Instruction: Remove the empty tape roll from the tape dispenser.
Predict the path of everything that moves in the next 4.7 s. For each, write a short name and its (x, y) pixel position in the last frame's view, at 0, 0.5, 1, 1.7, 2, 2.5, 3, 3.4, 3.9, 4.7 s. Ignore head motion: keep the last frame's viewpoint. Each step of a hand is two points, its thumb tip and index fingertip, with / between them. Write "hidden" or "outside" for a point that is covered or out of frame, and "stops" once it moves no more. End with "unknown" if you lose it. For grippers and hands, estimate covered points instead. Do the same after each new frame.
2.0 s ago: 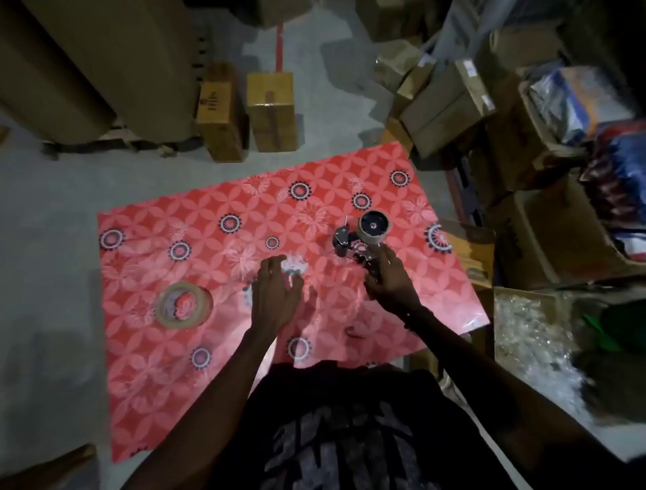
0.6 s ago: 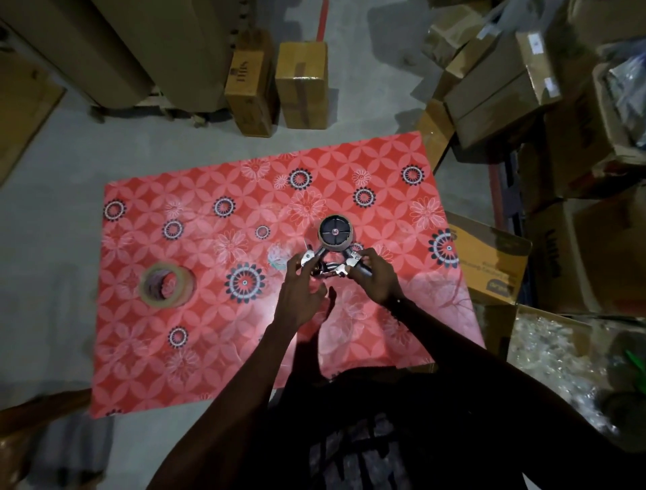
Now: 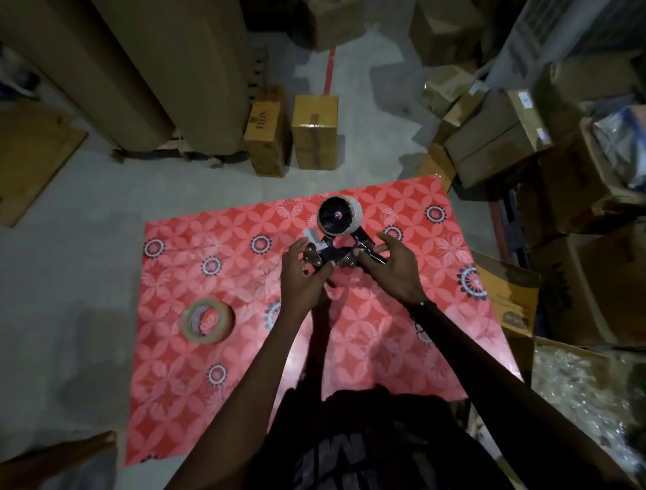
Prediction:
black tape dispenser gun: (341, 247) (286, 190) (257, 187) (244, 158) (255, 146) (272, 142) (263, 137) (265, 141) (277, 142) (276, 157)
empty white tape core: (339, 215) (265, 151) (220, 155) (199, 121) (239, 85) (266, 78) (237, 69) (226, 82) (235, 83) (237, 101)
left hand: (334, 265)/(309, 241) (261, 192)/(219, 171) (232, 167)/(187, 144) (208, 155)/(154, 123) (220, 177)/(176, 140) (220, 160)/(193, 130) (210, 136)/(197, 115) (207, 89)/(180, 63) (213, 93)/(191, 62) (264, 136)/(193, 69)
right hand: (357, 249)/(378, 230) (298, 209)/(318, 178) (275, 221)/(296, 193) (285, 182)/(288, 158) (307, 165)/(305, 137) (314, 163)/(327, 133) (297, 183)/(314, 121) (310, 198)/(317, 134) (319, 195)/(328, 128) (312, 208)/(324, 149)

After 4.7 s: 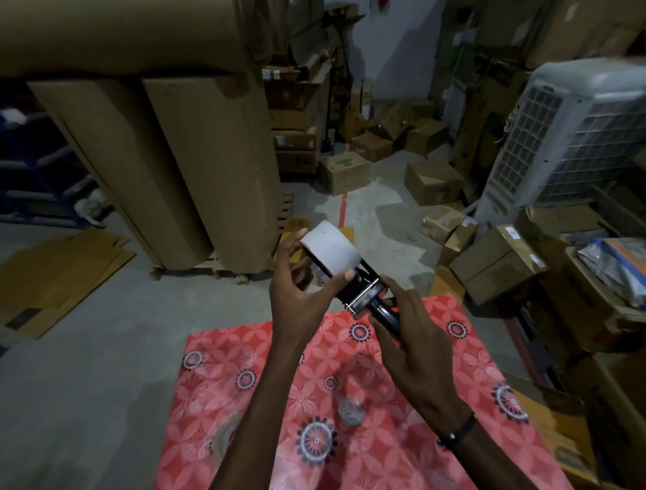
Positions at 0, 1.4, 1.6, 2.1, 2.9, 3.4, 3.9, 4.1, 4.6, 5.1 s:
black tape dispenser gun: (353, 284) (357, 429) (358, 443) (366, 445) (369, 457) (366, 458) (374, 452) stops
empty white tape core: (330, 250) (347, 395) (350, 408) (362, 412) (367, 414) stops
left hand: (349, 271)/(307, 232) (336, 442)/(329, 407) (337, 457)/(335, 441) (352, 452)/(340, 430) (359, 415)/(355, 402) (360, 417)/(351, 406) (384, 434)/(359, 398) stops
right hand: (375, 321)/(386, 279) (378, 417)/(368, 421) (377, 427)/(375, 432) (383, 447)/(388, 440) (378, 415)/(383, 405) (374, 413)/(377, 401) (394, 458)/(402, 435) (395, 455)/(400, 431) (395, 454)/(399, 432) (395, 453)/(393, 433)

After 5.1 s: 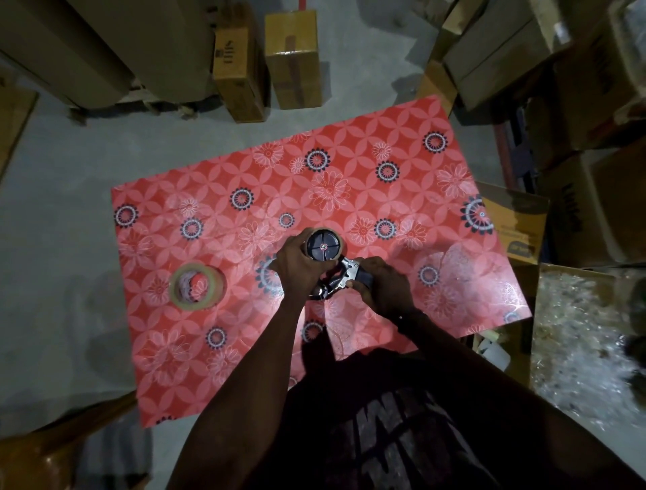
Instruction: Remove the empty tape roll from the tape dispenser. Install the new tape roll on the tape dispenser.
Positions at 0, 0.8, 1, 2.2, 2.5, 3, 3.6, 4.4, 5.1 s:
empty white tape core: (324, 247) (318, 244) (312, 243) (283, 209) (274, 227) (175, 227) (174, 235) stops
full roll of clear packing tape: (196, 287) (196, 287) (196, 287) (196, 287) (196, 287) (196, 287) (196, 287) (193, 282) (265, 157)
left hand: (340, 263)/(314, 236) (333, 258)/(303, 229) (324, 259)/(290, 231) (262, 230)/(245, 219) (260, 256)/(244, 243) (162, 265)/(156, 244) (154, 257)/(155, 244) (178, 298)/(171, 282) (247, 171)/(219, 151)
right hand: (349, 279)/(350, 261) (345, 280)/(350, 258) (342, 270)/(353, 234) (308, 200)/(310, 192) (298, 232)/(301, 207) (194, 235)/(187, 209) (194, 239)/(193, 227) (215, 286)/(216, 268) (265, 123)/(270, 138)

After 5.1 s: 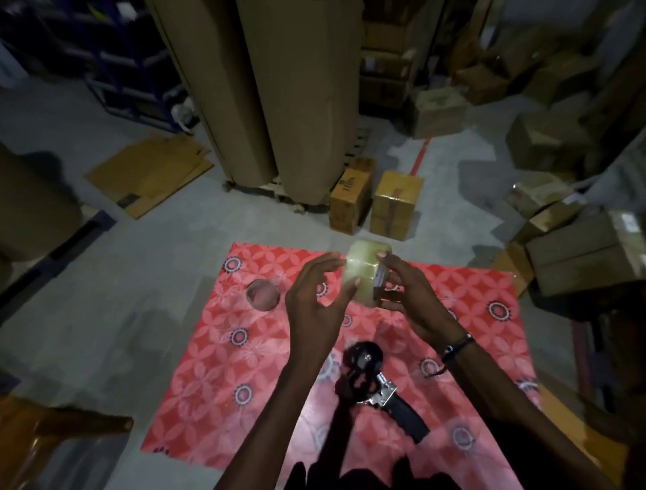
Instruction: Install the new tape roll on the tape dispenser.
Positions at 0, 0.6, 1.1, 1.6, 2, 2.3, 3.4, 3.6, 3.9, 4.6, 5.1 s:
full roll of clear packing tape: (366, 273) (397, 247) (363, 228) (350, 227) (350, 221) (351, 219) (351, 235) (350, 236) (350, 241) (349, 260) (351, 288)
left hand: (353, 277)/(342, 260) (384, 258)/(379, 244) (343, 241)/(341, 227) (329, 238)/(325, 229) (336, 223)/(330, 220) (335, 229)/(330, 225) (334, 244)/(325, 241) (335, 247)/(325, 241) (343, 236)/(330, 240) (337, 241)/(338, 232) (327, 270)/(328, 271)
right hand: (376, 254)/(371, 261) (411, 249)/(409, 218) (360, 265)/(385, 201) (340, 265)/(367, 200) (343, 254)/(364, 192) (337, 247)/(365, 188) (343, 270)/(386, 197) (341, 271)/(377, 203) (344, 270)/(374, 210) (346, 286)/(365, 225) (346, 314)/(355, 247)

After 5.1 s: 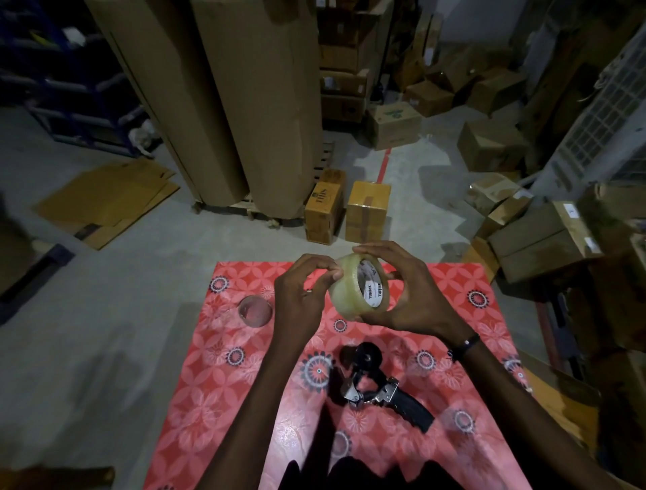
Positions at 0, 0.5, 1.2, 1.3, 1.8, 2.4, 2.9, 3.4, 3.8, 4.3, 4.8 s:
full roll of clear packing tape: (359, 287) (358, 307) (369, 344) (370, 346) (370, 350) (368, 351) stops
left hand: (334, 273)/(336, 273) (324, 280)/(327, 286) (345, 327)/(347, 329) (346, 327)/(350, 326) (355, 358)/(350, 338) (354, 360)/(347, 339) (348, 360)/(350, 343) (342, 362)/(352, 348) (340, 363)/(353, 348) (341, 361)/(352, 362) (344, 362)/(358, 357)
right hand: (357, 312)/(358, 249) (358, 333)/(354, 268) (369, 372)/(369, 322) (366, 370)/(370, 324) (358, 370)/(374, 332) (356, 374)/(372, 334) (358, 377)/(373, 333) (359, 377)/(369, 335) (360, 382)/(369, 337) (362, 380)/(371, 341) (364, 383)/(370, 335)

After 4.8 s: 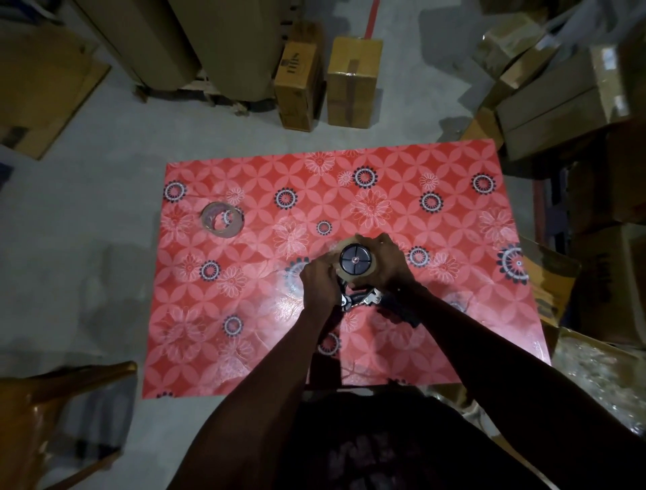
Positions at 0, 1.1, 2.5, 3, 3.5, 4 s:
full roll of clear packing tape: (355, 260) (380, 261) stops
left hand: (327, 269)/(344, 262) (346, 298)/(347, 278) (349, 293)/(336, 273) (335, 278)/(334, 258) (339, 283)/(335, 267) (339, 285)/(340, 267)
right hand: (351, 288)/(357, 237) (377, 314)/(371, 293) (378, 278)/(389, 245) (382, 285)/(382, 245) (374, 281)/(387, 241) (380, 284)/(383, 241)

